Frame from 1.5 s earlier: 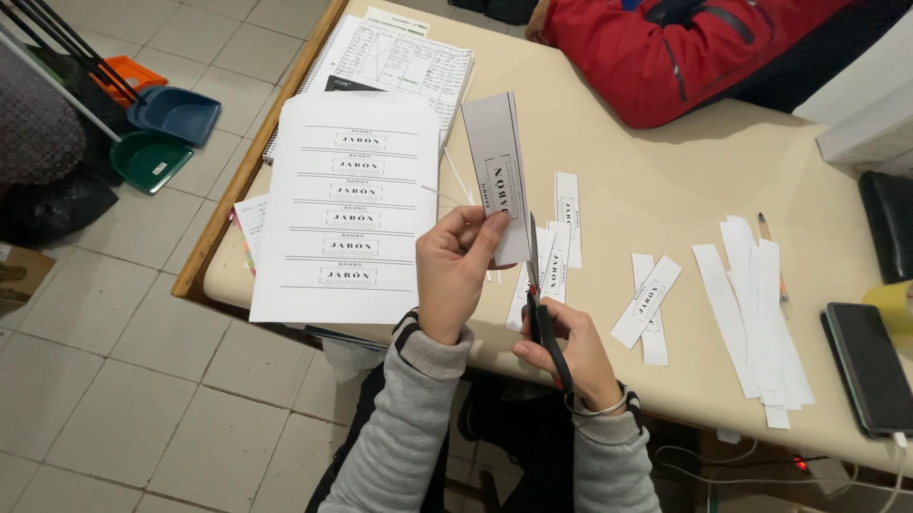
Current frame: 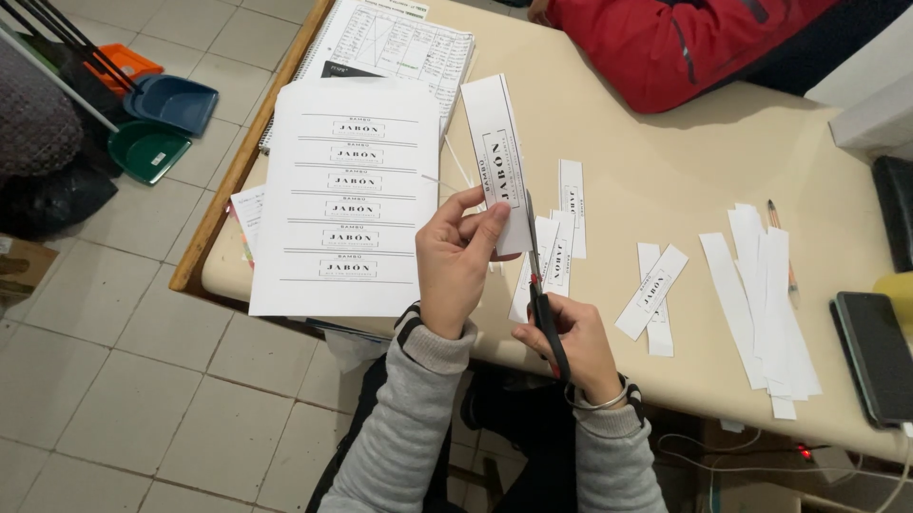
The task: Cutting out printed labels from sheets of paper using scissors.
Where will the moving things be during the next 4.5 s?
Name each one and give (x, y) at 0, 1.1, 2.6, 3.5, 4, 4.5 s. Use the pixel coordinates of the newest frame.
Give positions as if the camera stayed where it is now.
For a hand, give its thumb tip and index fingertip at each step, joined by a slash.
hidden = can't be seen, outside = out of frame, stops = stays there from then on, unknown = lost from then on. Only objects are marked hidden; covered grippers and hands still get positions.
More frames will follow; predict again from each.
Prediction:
black-handled scissors: (536, 285) (541, 292) (559, 293) stops
printed JABÓN label strip: (496, 167) (506, 211) (562, 220) stops
left hand: (500, 210)/(494, 192) (503, 214)/(499, 229) (538, 230)/(531, 240) stops
right hand: (515, 331)/(533, 328) (520, 341)/(538, 333) (526, 333)/(535, 313) (527, 314)/(530, 305) stops

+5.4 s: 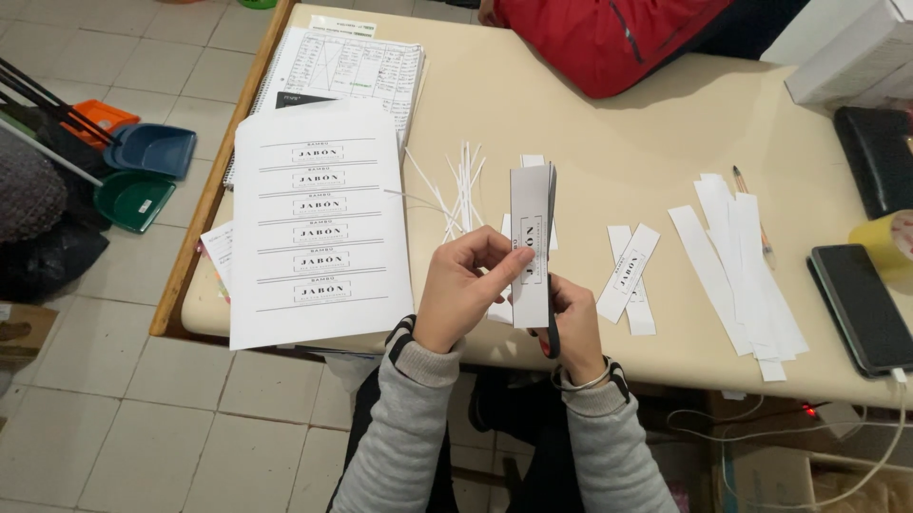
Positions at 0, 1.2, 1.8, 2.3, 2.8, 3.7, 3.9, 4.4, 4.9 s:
black-handled scissors: (551, 278) (644, 234) (824, 275) (799, 268) (618, 253) (545, 228) (579, 213) (577, 211) (597, 217)
printed JABÓN label strip: (531, 247) (457, 196) (637, 250) (629, 245) stops
left hand: (528, 252)/(520, 263) (456, 214)/(453, 215) (592, 262)/(587, 252) (620, 278)/(609, 247) (491, 251)/(491, 233) (509, 277)/(508, 239) (515, 291)/(507, 244) (536, 311)/(520, 242) (553, 309)/(543, 251)
right hand: (525, 303)/(520, 290) (573, 259)/(573, 268) (747, 256)/(748, 269) (724, 256)/(727, 269) (592, 260)/(605, 270) (547, 267)/(567, 247) (549, 256)/(559, 249) (543, 257)/(558, 248) (567, 255)/(581, 254)

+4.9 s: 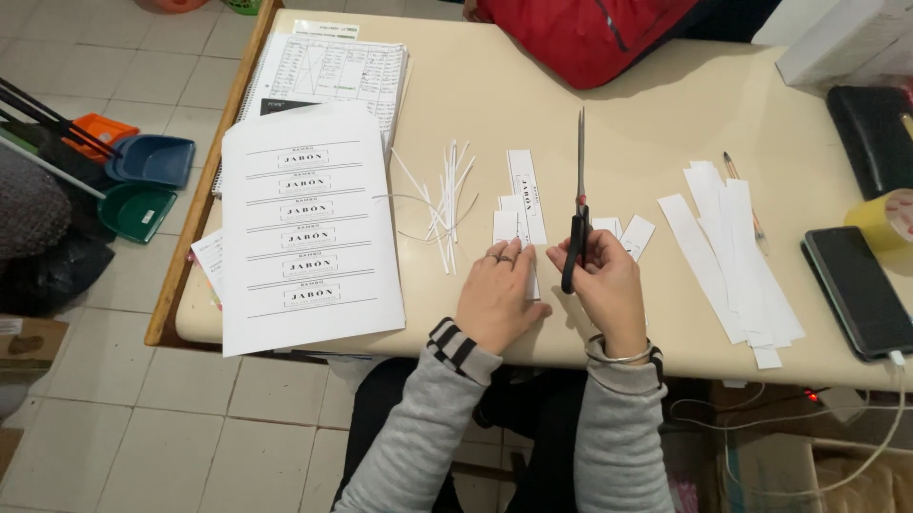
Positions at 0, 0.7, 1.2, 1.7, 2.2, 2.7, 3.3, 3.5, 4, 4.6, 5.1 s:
black-handled scissors: (581, 209) (577, 209) (573, 254) (530, 230) (472, 281) (476, 277) stops
printed JABÓN label strip: (519, 235) (540, 226) (532, 247) (479, 199) (389, 199) (413, 165) (426, 168) (425, 168) (424, 168) (420, 172) (405, 184)
left hand: (542, 305)/(529, 247) (558, 290)/(530, 229) (510, 246)/(516, 234) (467, 219)/(459, 197) (391, 210)/(396, 176) (410, 220)/(417, 228) (421, 223)/(429, 230) (419, 223)/(428, 228) (418, 220)/(424, 231) (416, 221)/(423, 232) (395, 219)/(398, 228)
right hand: (552, 250)/(568, 247) (553, 253)/(570, 250) (554, 261)/(566, 248) (494, 288)/(504, 256) (458, 349)/(461, 301) (464, 339)/(467, 309) (467, 335)/(475, 310) (469, 334)/(478, 313) (471, 324)/(484, 319) (467, 318)/(485, 323) (469, 329)/(490, 327)

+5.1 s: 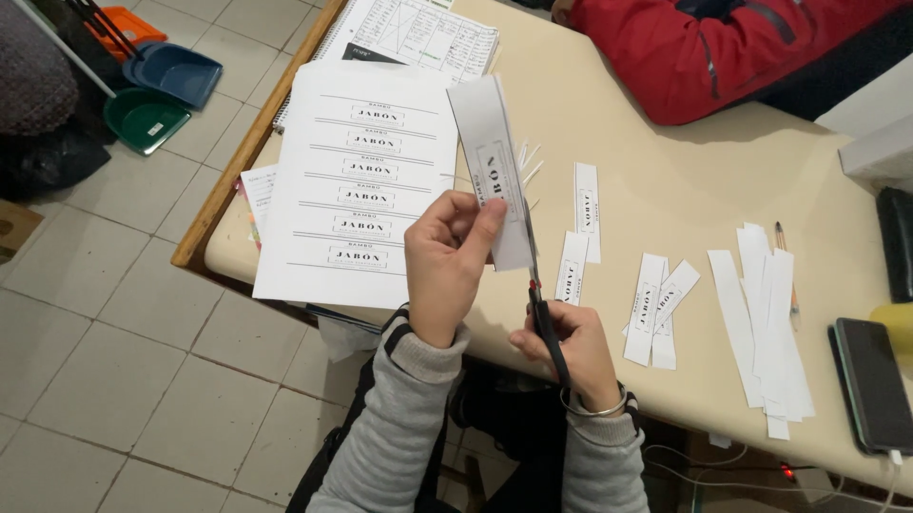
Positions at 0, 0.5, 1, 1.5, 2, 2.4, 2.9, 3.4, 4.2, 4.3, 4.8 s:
black-handled scissors: (535, 288) (549, 295) (548, 294) (548, 295) (537, 298) (542, 304) (550, 302) (550, 303) (551, 300) (555, 300) (561, 297)
printed JABÓN label strip: (492, 174) (532, 197) (534, 197) (535, 200) (505, 212) (516, 242) (533, 251) (531, 250) (536, 259) (543, 264) (550, 269)
left hand: (498, 205)/(495, 215) (530, 226)/(522, 241) (530, 228)/(523, 242) (533, 227)/(524, 243) (509, 217)/(506, 225) (520, 223)/(510, 241) (540, 234)/(527, 252) (539, 234)/(530, 249) (544, 243)/(530, 261) (552, 248)/(537, 265) (561, 254)/(546, 268)
right hand: (513, 332)/(532, 336) (519, 337)/(531, 329) (516, 327)/(525, 323) (515, 323)/(527, 326) (512, 331)/(532, 339) (512, 344)/(522, 332) (514, 337)/(519, 314) (519, 329)/(521, 316) (524, 329)/(524, 316) (523, 328)/(525, 316) (533, 325)/(529, 312)

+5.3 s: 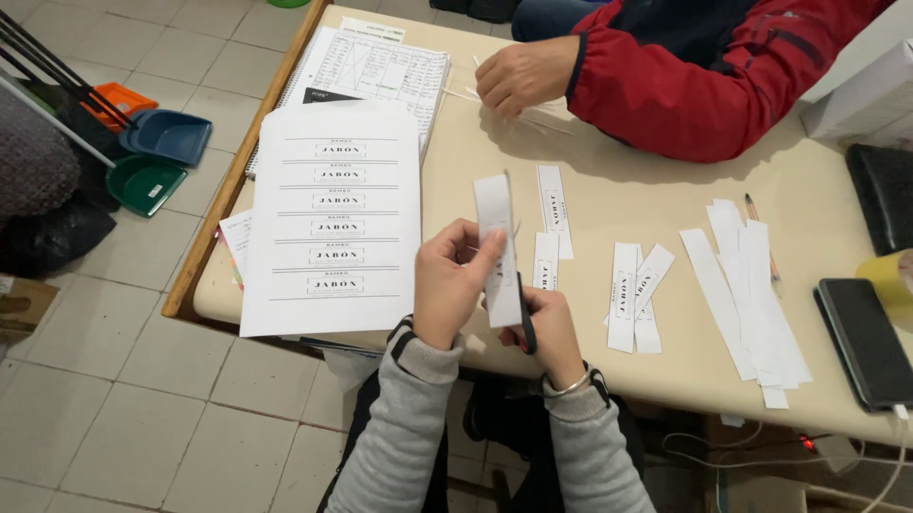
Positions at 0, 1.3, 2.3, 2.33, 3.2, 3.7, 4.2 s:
black-handled scissors: (519, 285) (807, 280) (716, 256) (716, 257) (758, 266) (763, 266) (788, 276)
printed JABÓN label strip: (498, 251) (670, 283) (661, 272) (668, 263) stops
printed JABÓN label strip: (545, 274) (545, 274) (545, 274) (545, 274) (579, 333) (589, 353) (636, 262)
left hand: (500, 233)/(493, 249) (594, 272)/(590, 264) (510, 253)/(504, 247) (516, 261)/(512, 251) (569, 352)/(574, 310) (569, 357)/(574, 340) (624, 294)/(627, 258)
right hand: (506, 313)/(495, 303) (721, 293)/(738, 290) (676, 281)/(681, 286) (677, 281)/(682, 285) (707, 278)/(711, 286) (710, 277)/(713, 286) (728, 280)/(730, 288)

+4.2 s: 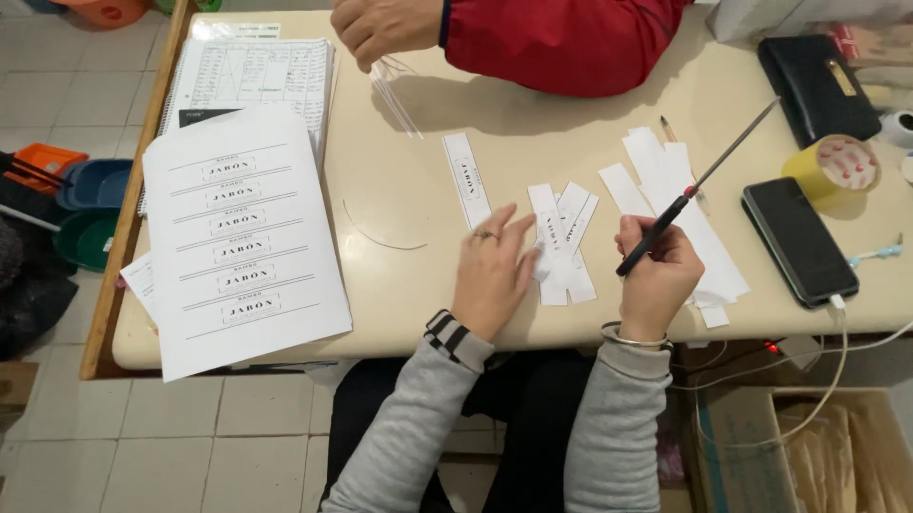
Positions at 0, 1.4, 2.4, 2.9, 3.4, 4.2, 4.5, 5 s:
black-handled scissors: (685, 198) (512, 210) (489, 257) (469, 281) (562, 237) (440, 270) stops
printed JABÓN label strip: (466, 181) (454, 235) (472, 262) (472, 252) (510, 241) (359, 172) (370, 175) (372, 179)
left hand: (534, 254)/(528, 217) (447, 251)/(436, 226) (456, 280)/(453, 271) (454, 269)/(458, 250) (465, 258)/(470, 243) (376, 224)/(377, 215) stops
right hand: (629, 216)/(636, 222) (492, 246)/(505, 243) (483, 267)/(483, 240) (493, 272)/(476, 251) (499, 262)/(508, 256) (434, 326)/(441, 310) stops

